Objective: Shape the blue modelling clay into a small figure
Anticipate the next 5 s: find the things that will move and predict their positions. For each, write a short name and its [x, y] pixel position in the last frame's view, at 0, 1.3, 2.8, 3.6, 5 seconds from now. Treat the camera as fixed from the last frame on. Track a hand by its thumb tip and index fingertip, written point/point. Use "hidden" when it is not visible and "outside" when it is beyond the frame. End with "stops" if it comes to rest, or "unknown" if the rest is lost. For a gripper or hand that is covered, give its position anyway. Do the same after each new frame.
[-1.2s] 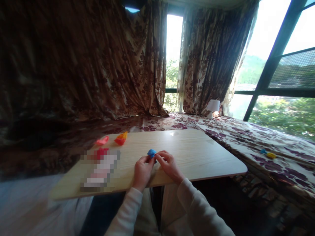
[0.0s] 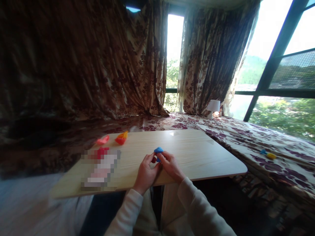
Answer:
left hand: [159, 162]/[158, 152] [158, 160]/[157, 158] [161, 163]/[159, 163] [161, 162]/[160, 161] [161, 162]/[161, 161]

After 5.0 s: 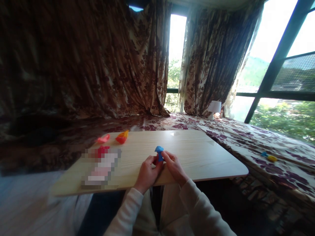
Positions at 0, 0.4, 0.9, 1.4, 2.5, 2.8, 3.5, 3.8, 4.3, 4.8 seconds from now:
blue modelling clay figure: [159, 153] [159, 152] [160, 152] [156, 154] [156, 155] [154, 155] [155, 156] [155, 158] stops
left hand: [162, 162]/[162, 161] [162, 161]/[162, 159] [161, 162]/[162, 160] [156, 156]/[158, 157] [158, 157]/[159, 156] [155, 155]/[158, 156] [159, 158]/[158, 156] [159, 159]/[159, 158] [158, 159]/[158, 158] [157, 158]/[157, 155]

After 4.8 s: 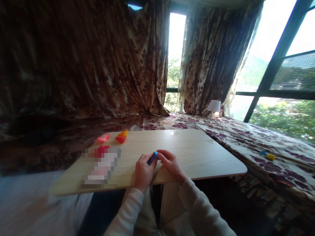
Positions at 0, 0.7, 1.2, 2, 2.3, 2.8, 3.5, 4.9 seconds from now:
left hand: [157, 158]/[157, 154] [156, 158]/[156, 157] [157, 158]/[157, 158] [154, 156]/[157, 161] [154, 156]/[158, 160] [154, 155]/[157, 161] [155, 156]/[157, 159] [155, 159]/[155, 157]

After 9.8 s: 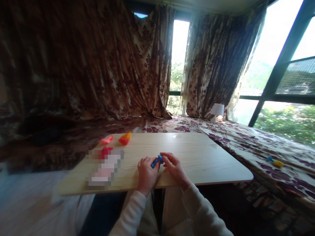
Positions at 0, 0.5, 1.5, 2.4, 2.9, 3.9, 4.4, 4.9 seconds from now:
right hand: [163, 156]/[160, 154] [163, 155]/[160, 156] [165, 153]/[162, 156] [164, 155]/[162, 160] [163, 155]/[161, 160] [163, 156]/[160, 157] [164, 154]/[162, 153] [164, 154]/[162, 154]

